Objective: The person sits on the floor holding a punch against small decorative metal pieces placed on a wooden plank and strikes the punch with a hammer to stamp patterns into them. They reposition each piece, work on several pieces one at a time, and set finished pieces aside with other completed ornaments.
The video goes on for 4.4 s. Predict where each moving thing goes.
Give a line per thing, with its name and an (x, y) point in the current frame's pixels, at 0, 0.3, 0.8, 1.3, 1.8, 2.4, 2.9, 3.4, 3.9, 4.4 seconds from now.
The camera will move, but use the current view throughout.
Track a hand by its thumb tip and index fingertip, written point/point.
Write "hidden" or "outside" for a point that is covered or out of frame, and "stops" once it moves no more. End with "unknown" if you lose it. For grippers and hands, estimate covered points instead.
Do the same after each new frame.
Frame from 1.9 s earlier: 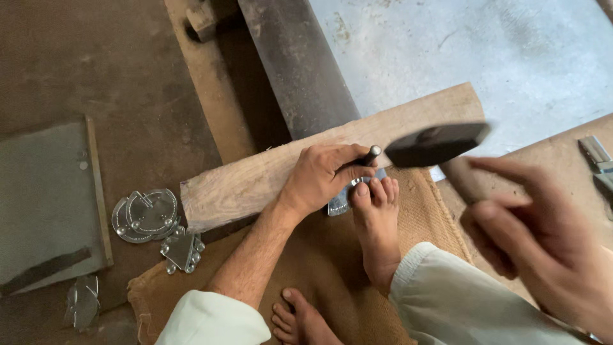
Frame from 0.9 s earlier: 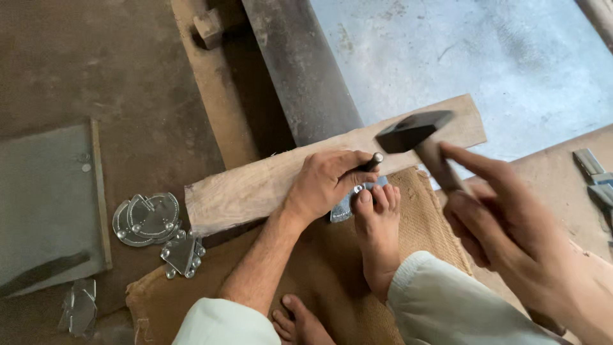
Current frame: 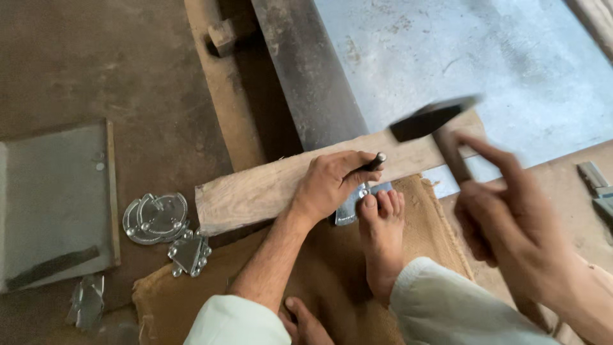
wooden-handled hammer: (452, 156) (447, 160) (528, 146) (533, 135) (437, 150) (416, 151) (482, 142) (403, 154) (437, 123) (459, 134)
steel punch: (373, 164) (371, 162) (366, 158) (369, 158) (364, 155) (357, 152) (351, 150) (348, 150) stops
left hand: (374, 174)/(377, 157) (372, 171)/(375, 156) (368, 168)/(370, 153) (372, 168)/(375, 152) (368, 166)/(369, 151) (362, 162)/(360, 143) (357, 161)/(358, 145) (355, 158)/(354, 144) stops
right hand: (482, 194)/(472, 148) (477, 197)/(466, 151) (381, 208)/(382, 186) (499, 180)/(504, 121) (470, 194)/(458, 147) (440, 196)/(427, 152) (470, 187)/(479, 135) (442, 188)/(430, 135) (464, 182)/(457, 130) (472, 172)/(487, 124)

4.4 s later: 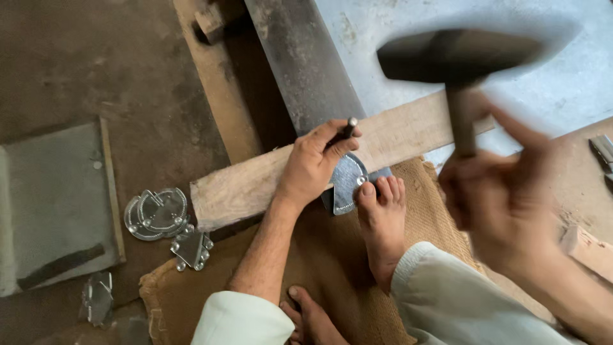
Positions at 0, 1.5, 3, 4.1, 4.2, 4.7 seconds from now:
wooden-handled hammer: (462, 115) (459, 234) (401, 186) (427, 158) (458, 148) (452, 157)
steel punch: (345, 131) (327, 108) (342, 124) (370, 158) (372, 154) (373, 154)
notched round metal disc: (347, 181) (344, 187) (352, 194) stops
left hand: (354, 141)/(352, 127) (338, 111)/(335, 105) (354, 127)/(350, 129) (381, 171)/(374, 156) (379, 169)/(374, 150) (381, 167)/(375, 150)
right hand: (477, 154)/(494, 102) (366, 177)/(370, 180) (420, 221)/(423, 189) (452, 199)/(446, 159) (477, 190)/(467, 136) (473, 196)/(468, 139)

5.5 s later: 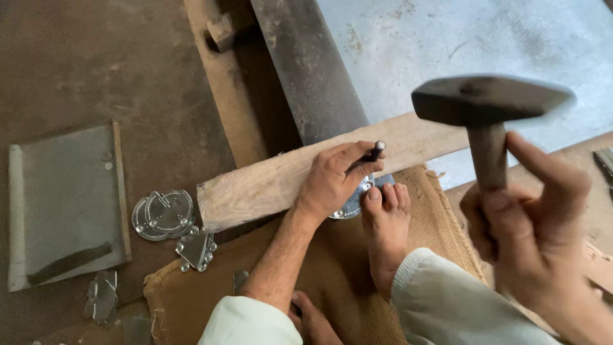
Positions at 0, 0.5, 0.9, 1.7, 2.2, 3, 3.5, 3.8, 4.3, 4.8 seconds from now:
wooden-handled hammer: (488, 155) (451, 148) (473, 154) (452, 142) (423, 158) (548, 118) (410, 149) (420, 147) (444, 121) (388, 138)
steel punch: (373, 154) (370, 149) (368, 148) (365, 145) (360, 143) (355, 138) (356, 139) (352, 140) (345, 138) (342, 142)
left hand: (377, 167)/(377, 149) (375, 161)/(373, 147) (374, 160)/(373, 142) (370, 154)/(371, 139) (366, 151)/(363, 136) (364, 147)/(359, 135) (363, 148)/(357, 133) (360, 147)/(354, 135) (356, 146)/(351, 134) (352, 149)/(347, 140)
right hand: (509, 186)/(530, 134) (463, 195)/(457, 146) (474, 189)/(483, 142) (472, 187)/(463, 141) (442, 201)/(431, 155) (516, 183)/(526, 125) (448, 178)/(444, 131) (449, 175)/(451, 129) (459, 173)/(457, 124) (415, 186)/(403, 149)

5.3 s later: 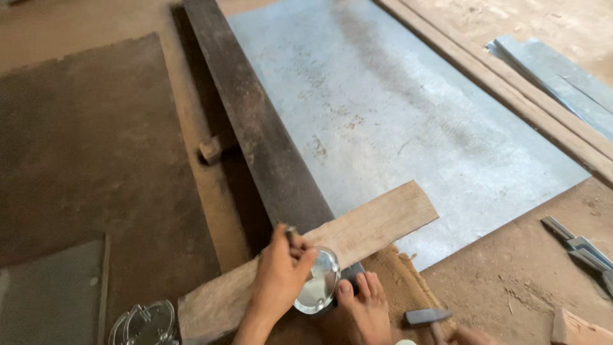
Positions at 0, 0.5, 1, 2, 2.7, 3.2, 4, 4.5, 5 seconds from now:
wooden-handled hammer: (436, 329) (431, 327) (431, 327) (435, 333) (398, 263) (394, 249) (410, 186) (433, 182) (416, 251)
steel punch: (294, 239) (266, 259) (284, 213) (310, 219) (311, 217) (320, 219) (320, 221) (323, 225) (327, 221)
notched round metal disc: (317, 279) (320, 245) (317, 238) (337, 255) stops
wooden plank: (311, 264) (311, 264) (321, 255) (326, 269) stops
left hand: (314, 252)/(299, 247) (290, 255)/(275, 262) (310, 227)/(286, 222) (322, 230)/(319, 220) (320, 221)/(319, 215) (330, 227)/(327, 217) (329, 231)/(326, 220) (331, 235)/(327, 223) (334, 237)/(327, 211)
right hand: (347, 291)/(340, 273) (330, 239)/(327, 227) (329, 222)/(329, 207) (365, 288)/(360, 276) (432, 310)/(423, 269) (429, 289)/(410, 248) (436, 237)/(429, 183) (436, 236)/(427, 226) (446, 296)/(432, 251)

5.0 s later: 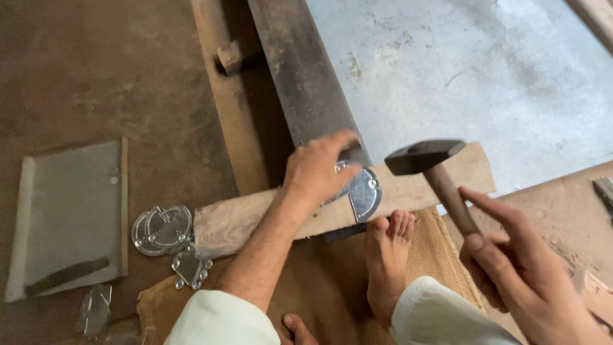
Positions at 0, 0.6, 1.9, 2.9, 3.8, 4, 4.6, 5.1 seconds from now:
wooden-handled hammer: (448, 195) (396, 216) (519, 146) (445, 125) (445, 202) (468, 186) (479, 158) (418, 167)
steel punch: (351, 153) (303, 143) (345, 147) (343, 150) (364, 158) (372, 161) stops
notched round metal disc: (358, 191) (340, 196) stops
left hand: (355, 170)/(352, 142) (333, 147)/(319, 148) (359, 152)/(351, 148) (356, 160)/(355, 150) (377, 168)/(374, 158) (381, 173)/(379, 159) stops
right hand: (465, 243)/(461, 197) (420, 254)/(412, 219) (375, 225)/(381, 208) (424, 220)/(431, 199) (473, 253)/(467, 212) (496, 241)/(499, 192) (496, 216)/(497, 162) (470, 224)/(457, 177)

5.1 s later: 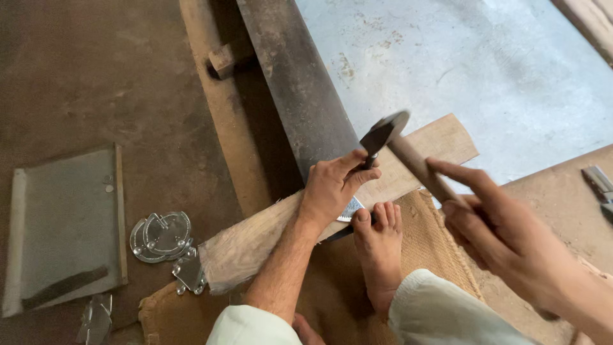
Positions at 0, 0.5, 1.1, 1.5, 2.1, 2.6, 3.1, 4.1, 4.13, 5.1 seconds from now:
wooden-handled hammer: (414, 163) (468, 163) (476, 165) (418, 171) (483, 244) hidden hidden (458, 253) stops
steel punch: (369, 161) (368, 163) (366, 163) (362, 167) (312, 139) (147, 226) (152, 269) (181, 273) (184, 270) (180, 247)
notched round metal disc: (351, 204) (351, 204) (351, 204) (351, 204) (351, 204) (181, 197) (170, 232) (170, 232) (170, 232) hidden
triangular metal piece: (189, 271) (189, 271) (189, 271) (189, 271) (189, 271) (189, 271) (189, 271) (189, 271) (189, 271) (227, 235)
left hand: (378, 173)/(372, 158) (378, 174)/(372, 155) (375, 177)/(372, 159) (375, 178)/(369, 165) (338, 140)/(333, 135) (163, 213)/(161, 213) (167, 250)/(160, 264) (209, 269)/(188, 270) (211, 268)/(188, 266) (215, 241)/(202, 234)
right hand: (466, 217)/(452, 171) (479, 215)/(476, 160) (484, 217)/(486, 168) (468, 219)/(459, 174) (473, 275)/(475, 261) (379, 203)/(386, 216) (384, 206)/(390, 207) (385, 204)/(390, 210) (384, 204)/(389, 210) (381, 198)/(383, 198)

